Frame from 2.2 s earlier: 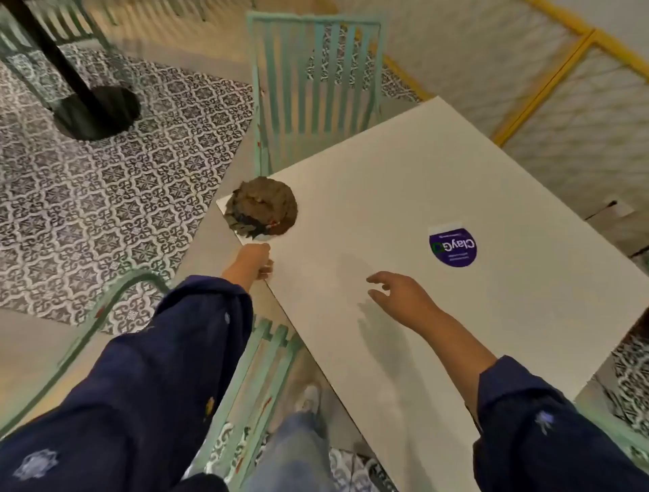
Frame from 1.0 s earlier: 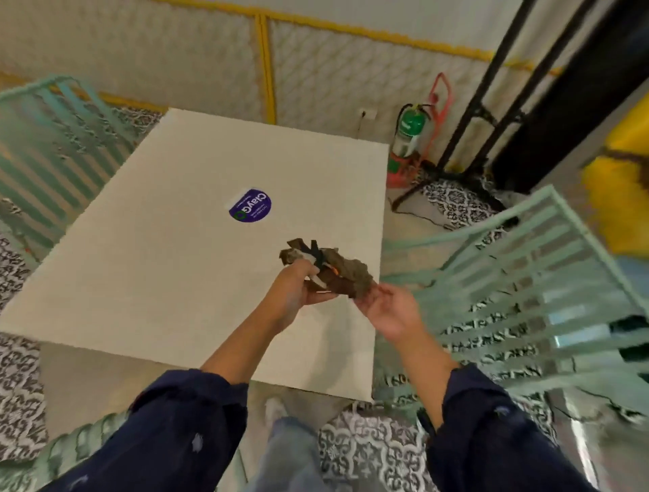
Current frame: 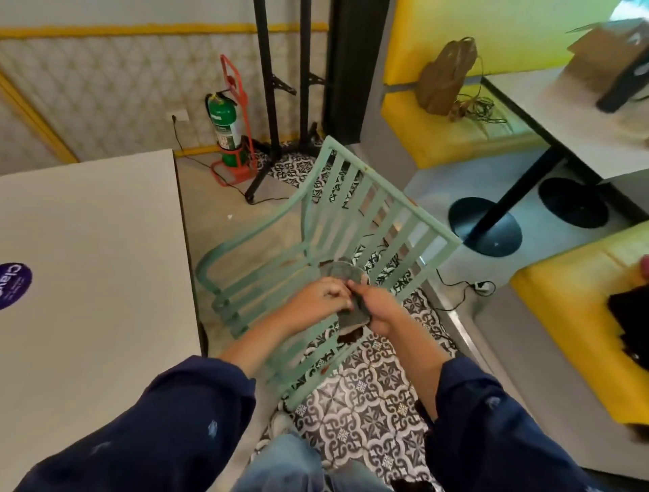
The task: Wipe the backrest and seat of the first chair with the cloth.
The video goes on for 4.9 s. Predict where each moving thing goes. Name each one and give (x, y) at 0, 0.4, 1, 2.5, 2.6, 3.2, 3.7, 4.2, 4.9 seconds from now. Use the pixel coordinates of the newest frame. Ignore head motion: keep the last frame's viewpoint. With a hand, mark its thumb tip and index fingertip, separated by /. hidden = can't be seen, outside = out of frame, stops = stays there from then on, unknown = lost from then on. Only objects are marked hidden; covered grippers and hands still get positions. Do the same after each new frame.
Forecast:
brown and grey cloth: (348, 299) (392, 194) (372, 137) (391, 192) (394, 194) (418, 209) (456, 198) (411, 204) (356, 318)
left hand: (352, 305)/(354, 310) (365, 243)/(368, 245) (435, 220)/(407, 220) (441, 222)/(413, 226) (441, 222)/(414, 230) (445, 227)/(431, 232) (443, 253)/(442, 250) (385, 271)/(386, 268) (305, 384)/(303, 377)
right hand: (347, 285)/(334, 290) (393, 192)/(391, 190) (378, 138)/(365, 136) (399, 194)/(392, 199) (403, 196)/(394, 201) (431, 206)/(419, 214) (440, 189)/(444, 191) (414, 194)/(400, 191) (368, 316)/(357, 312)

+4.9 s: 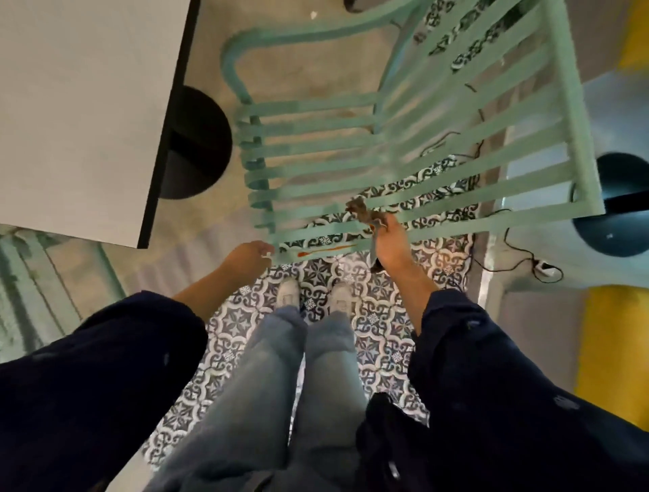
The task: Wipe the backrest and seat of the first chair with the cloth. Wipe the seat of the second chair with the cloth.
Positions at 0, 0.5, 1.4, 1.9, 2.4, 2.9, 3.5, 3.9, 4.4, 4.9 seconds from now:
brown and grey cloth: (369, 225) (355, 220) (282, 230) (248, 241) (295, 227) (225, 302) outside outside outside outside
left hand: (267, 259)/(272, 250) (286, 278)/(275, 247) (258, 277)/(258, 259) (243, 285)/(241, 275) (206, 278)/(207, 261) (145, 376)/(156, 343) outside outside outside outside/(1, 388)
right hand: (385, 231)/(376, 219) (362, 238)/(364, 211) (284, 244)/(288, 225) (260, 247)/(262, 241) (306, 216)/(310, 207) (209, 289)/(208, 275) outside outside outside outside

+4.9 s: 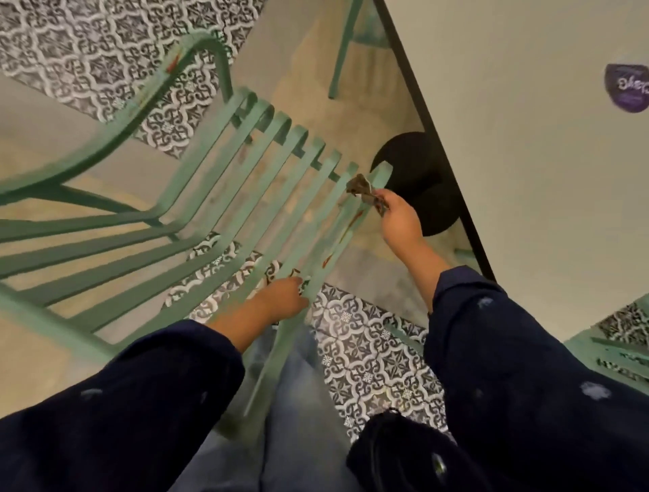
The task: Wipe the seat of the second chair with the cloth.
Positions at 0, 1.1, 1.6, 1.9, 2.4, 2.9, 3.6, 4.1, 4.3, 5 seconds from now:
brown and grey cloth: (365, 192) (326, 247) (318, 270) (327, 288) (378, 258) (342, 333) (49, 220) outside outside (84, 106)
left hand: (305, 299)/(299, 288) (307, 300)/(303, 294) (295, 313)/(283, 321) (256, 295)/(244, 302) (273, 233)/(274, 226) (206, 294)/(216, 279) outside outside outside outside
right hand: (387, 210)/(374, 194) (345, 254)/(333, 247) (328, 268)/(322, 269) (344, 274)/(333, 276) (391, 242)/(390, 236) (368, 332)/(365, 318) (53, 230)/(83, 213) outside/(6, 128) (5, 109)/(23, 111) (72, 109)/(100, 130)

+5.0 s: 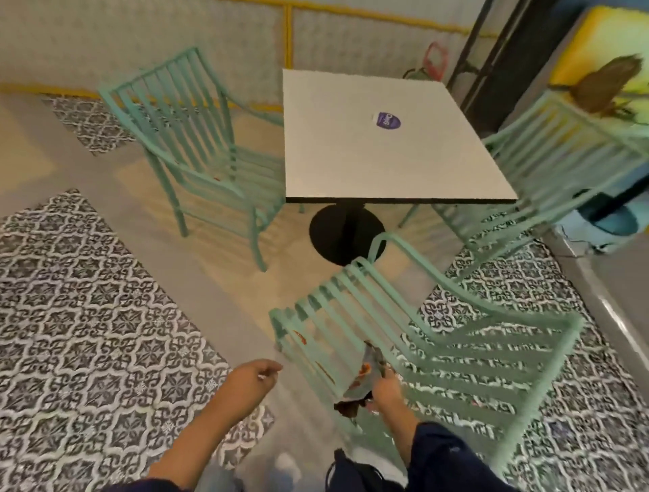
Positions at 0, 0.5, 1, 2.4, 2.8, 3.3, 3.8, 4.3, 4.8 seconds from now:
brown and grey cloth: (362, 379) (368, 375) (358, 369) (302, 310) (294, 296) (288, 298) (291, 304) (297, 305) (343, 341)
left hand: (275, 372)/(284, 365) (277, 325)/(284, 325) (279, 332)/(289, 312) (251, 310)/(266, 296) (240, 292)/(254, 282) (274, 282)/(286, 294) (271, 283)/(290, 290) (289, 303)/(293, 265) (278, 321)/(293, 308)
right hand: (373, 381)/(376, 377) (364, 381)/(372, 374) (356, 382)/(352, 368) (295, 321)/(292, 320) (295, 306)/(299, 300) (300, 302)/(284, 296) (317, 305)/(313, 299) (305, 308)/(300, 301) (345, 347)/(343, 349)

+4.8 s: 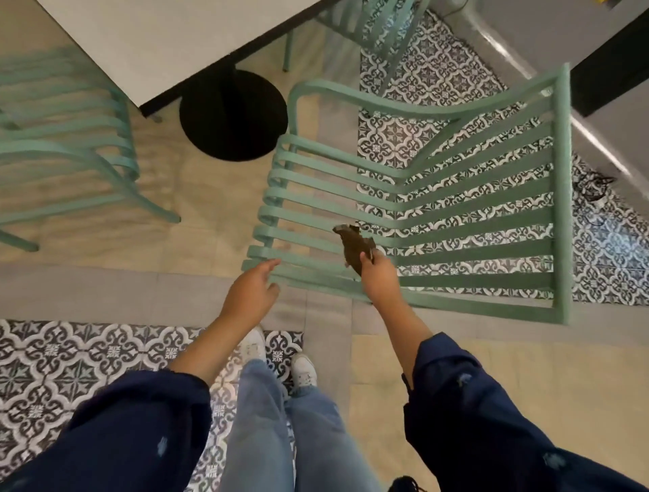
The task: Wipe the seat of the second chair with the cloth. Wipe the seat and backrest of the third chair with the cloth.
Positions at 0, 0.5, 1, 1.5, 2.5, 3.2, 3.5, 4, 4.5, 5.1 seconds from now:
brown and grey cloth: (356, 249) (352, 275) (281, 259) (323, 268) (329, 271) (236, 253) (217, 259) (46, 302) outside outside
left hand: (275, 284)/(278, 256) (262, 296)/(272, 259) (259, 301)/(262, 259) (265, 305)/(265, 261) (262, 304)/(263, 258) (201, 305)/(192, 263) (160, 307)/(147, 268) outside outside outside
right hand: (365, 253)/(361, 255) (347, 271)/(347, 273) (281, 251)/(278, 259) (330, 266)/(331, 274) (330, 262)/(329, 267) (246, 245)/(246, 248) (226, 233)/(221, 240) (67, 252)/(8, 289) outside outside

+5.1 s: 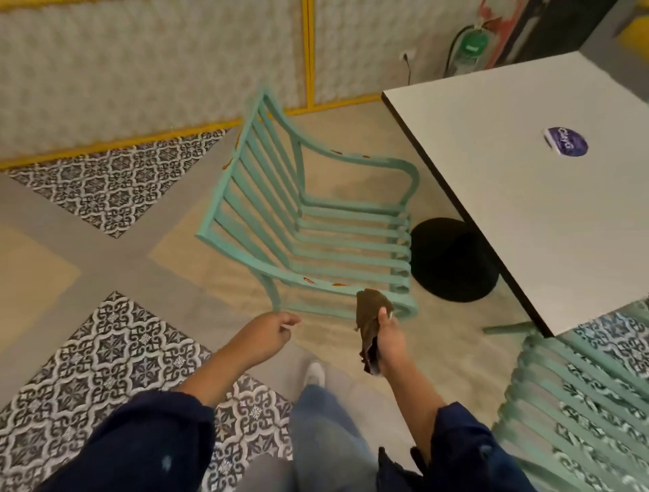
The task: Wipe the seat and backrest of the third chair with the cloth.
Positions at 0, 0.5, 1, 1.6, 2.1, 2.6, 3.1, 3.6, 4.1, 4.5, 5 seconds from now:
brown and grey cloth: (371, 325) (385, 279) (382, 287) (355, 285) (316, 276) (298, 268) (346, 266) (310, 273) (304, 273) (306, 282) (315, 314)
left hand: (286, 328)/(300, 316) (287, 278)/(294, 270) (282, 281)/(279, 272) stops
right hand: (381, 309)/(371, 316) (391, 268)/(392, 268) (387, 278)/(385, 288) (364, 279)/(360, 290) (325, 271)/(321, 281) (307, 262)/(302, 273) (363, 254)/(357, 259) (319, 262)/(314, 270) (313, 275)/(310, 275) (313, 290)/(308, 283) (329, 301)/(319, 308)

